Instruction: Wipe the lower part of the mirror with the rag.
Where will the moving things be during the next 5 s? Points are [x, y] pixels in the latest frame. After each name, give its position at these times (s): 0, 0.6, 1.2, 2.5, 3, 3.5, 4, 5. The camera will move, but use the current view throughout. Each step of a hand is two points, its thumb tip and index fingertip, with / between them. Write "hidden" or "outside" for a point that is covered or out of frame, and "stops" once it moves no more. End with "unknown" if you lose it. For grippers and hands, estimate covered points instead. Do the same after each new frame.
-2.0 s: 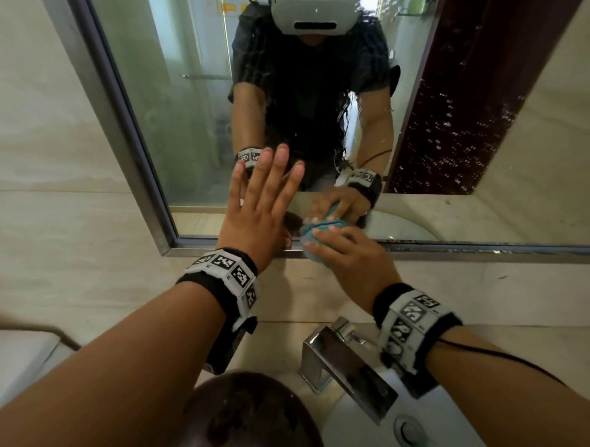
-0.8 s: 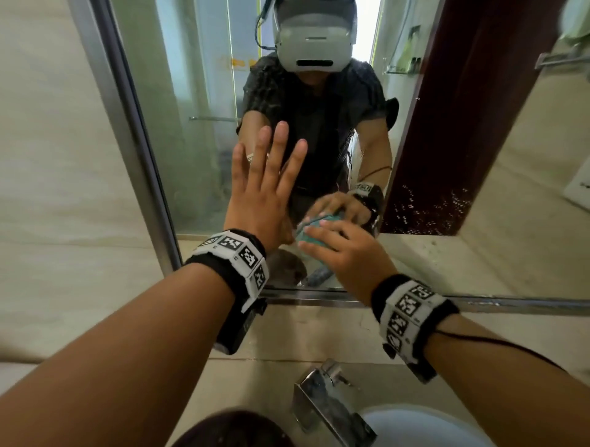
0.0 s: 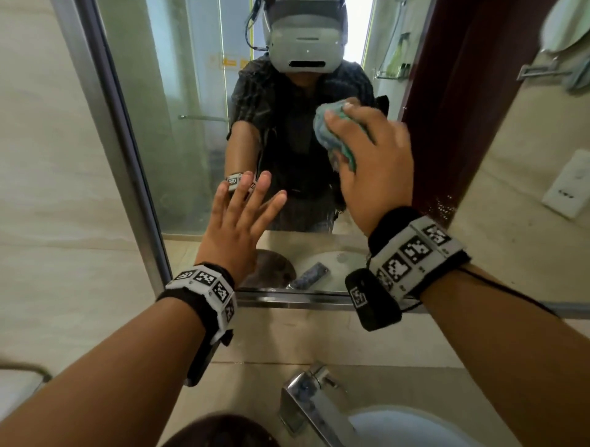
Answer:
blue-green rag: [334, 132] [332, 195] [320, 269] [316, 272] [317, 289] [365, 286] [343, 271] [350, 272]
left hand: [257, 246]/[277, 189] [301, 258]/[304, 186] [299, 251]/[304, 188] [294, 278]/[294, 223] [291, 284]/[293, 223] [314, 283]/[314, 220] [326, 266]/[328, 201] [324, 269]/[327, 200]
right hand: [341, 157]/[331, 119] [335, 214]/[324, 192] [330, 289]/[313, 280] [322, 274]/[312, 262] [321, 306]/[308, 296] [370, 304]/[357, 291] [348, 283]/[333, 274] [355, 283]/[343, 265]

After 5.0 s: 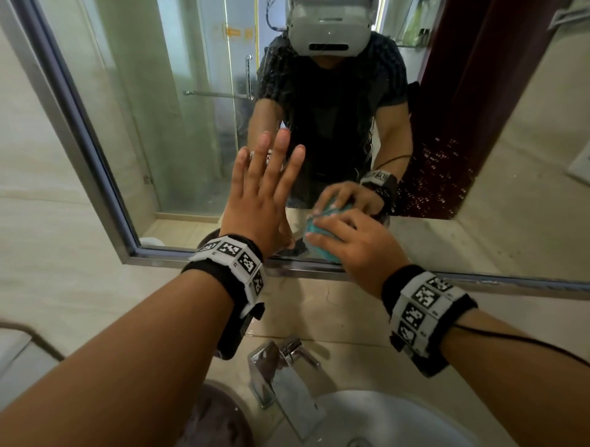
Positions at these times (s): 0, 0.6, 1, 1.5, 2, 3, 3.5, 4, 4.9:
blue-green rag: [323, 234] [355, 178] [344, 237] [345, 247] [344, 256] [362, 263] [373, 230] [385, 214] [383, 207]
left hand: [297, 231]/[292, 145] [297, 241]/[293, 145] [300, 241]/[292, 146] [295, 239]/[290, 148] [295, 239]/[291, 151] [316, 259]/[327, 184] [319, 247]/[329, 183] [348, 243]/[353, 170] [355, 224]/[357, 125]
right hand: [328, 247]/[315, 225] [358, 194]/[348, 175] [353, 251]/[334, 238] [356, 270]/[335, 255] [357, 282]/[334, 263] [365, 280]/[352, 270] [382, 253]/[370, 237] [392, 232]/[380, 214] [390, 219]/[374, 203]

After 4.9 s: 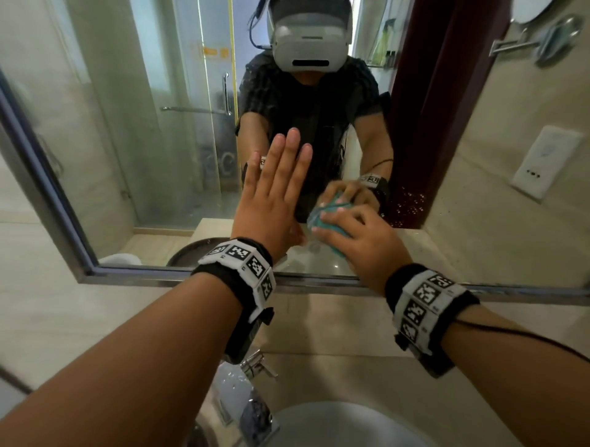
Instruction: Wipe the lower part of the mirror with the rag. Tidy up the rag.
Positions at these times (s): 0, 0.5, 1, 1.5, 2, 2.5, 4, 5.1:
blue-green rag: [329, 221] [332, 242] [344, 256] [330, 243] [367, 162] [356, 220] [311, 256] [352, 277]
left hand: [306, 238]/[298, 147] [310, 235]/[298, 147] [305, 231]/[300, 149] [299, 265]/[301, 198] [308, 276]/[300, 198] [310, 274]/[299, 199] [281, 274]/[280, 199] [285, 274]/[281, 202]
right hand: [336, 233]/[320, 218] [341, 258]/[326, 242] [351, 278]/[338, 264] [341, 269]/[323, 249] [370, 181]/[363, 150] [358, 230]/[351, 209] [314, 271]/[303, 259] [359, 296]/[343, 281]

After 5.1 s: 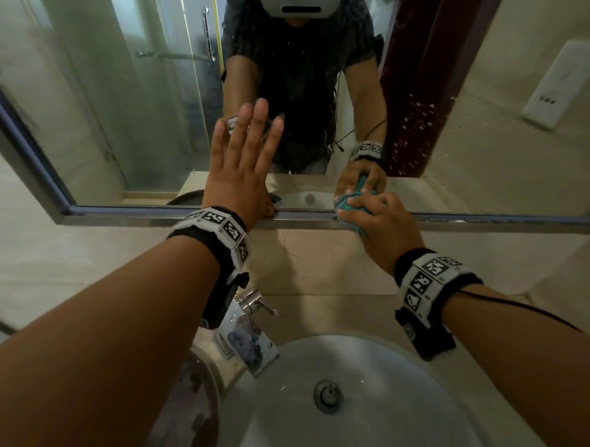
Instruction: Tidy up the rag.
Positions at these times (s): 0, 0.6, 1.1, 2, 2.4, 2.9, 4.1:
blue-green rag: [351, 210] [379, 257] [387, 307] [485, 289] [470, 281] [448, 268] [431, 273]
left hand: [280, 208]/[272, 118] [360, 269]/[360, 218] [320, 302]/[299, 290] [473, 253]/[466, 249] [442, 215]/[448, 208] [411, 244]/[392, 244] [411, 246]/[412, 249]
right hand: [359, 231]/[342, 215] [381, 233]/[376, 226] [447, 240]/[429, 242] [524, 168]/[524, 174] [479, 212]/[493, 164] [499, 173]/[487, 172] [466, 255]/[435, 184]

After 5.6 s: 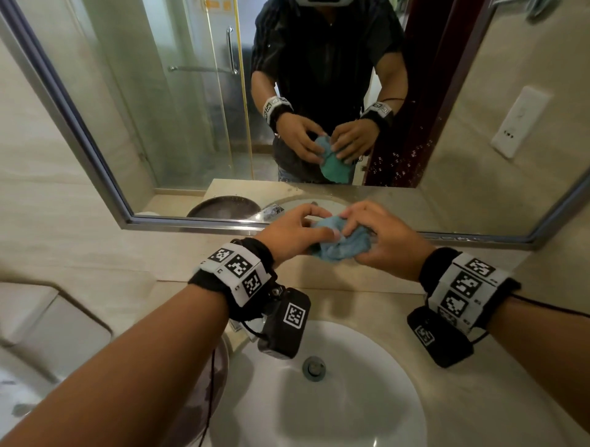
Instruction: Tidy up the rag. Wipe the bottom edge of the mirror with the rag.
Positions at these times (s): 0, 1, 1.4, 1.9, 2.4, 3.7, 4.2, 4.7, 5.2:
blue-green rag: [341, 240] [336, 157] [323, 157] [329, 172] [325, 151] [297, 144] [302, 149] [345, 155] [343, 167]
left hand: [335, 234]/[332, 220] [304, 201]/[297, 136] [305, 201]/[295, 135] [300, 201]/[296, 136] [299, 203]/[296, 136] [282, 206]/[267, 143] [282, 209]/[267, 145] [316, 216]/[315, 156] [313, 212]/[314, 154]
right hand: [347, 253]/[344, 237] [335, 175]/[330, 164] [326, 168]/[328, 154] [332, 186]/[327, 176] [325, 167]/[321, 157] [306, 156]/[297, 144] [308, 160]/[304, 148] [349, 166]/[346, 153] [348, 178]/[344, 168]

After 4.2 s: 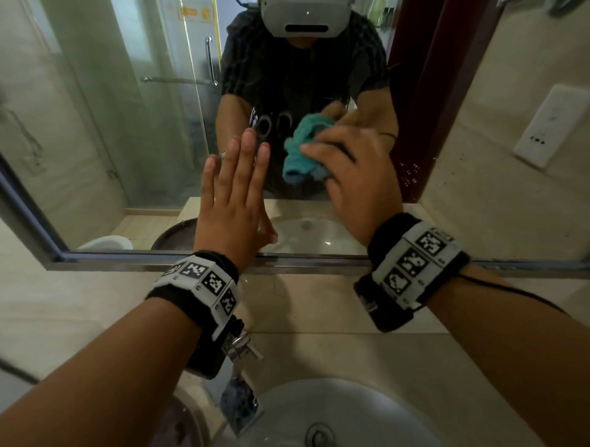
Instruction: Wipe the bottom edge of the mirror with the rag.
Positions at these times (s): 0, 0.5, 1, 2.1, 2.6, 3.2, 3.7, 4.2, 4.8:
blue-green rag: [308, 152] [369, 160] [364, 178] [382, 141] [389, 171] [387, 187] [387, 213] [394, 215] [453, 144]
left hand: [277, 236]/[256, 147] [324, 246]/[325, 162] [319, 238]/[323, 161] [320, 242]/[323, 162] [315, 238]/[322, 161] [317, 238]/[324, 160] [337, 238]/[350, 159] [344, 244]/[350, 159] [343, 246]/[350, 159]
right hand: [316, 168]/[311, 151] [374, 176]/[369, 158] [372, 193]/[365, 179] [387, 154]/[381, 140] [396, 187]/[397, 168] [400, 203]/[390, 176] [395, 228]/[386, 207] [405, 230]/[391, 210] [466, 159]/[451, 133]

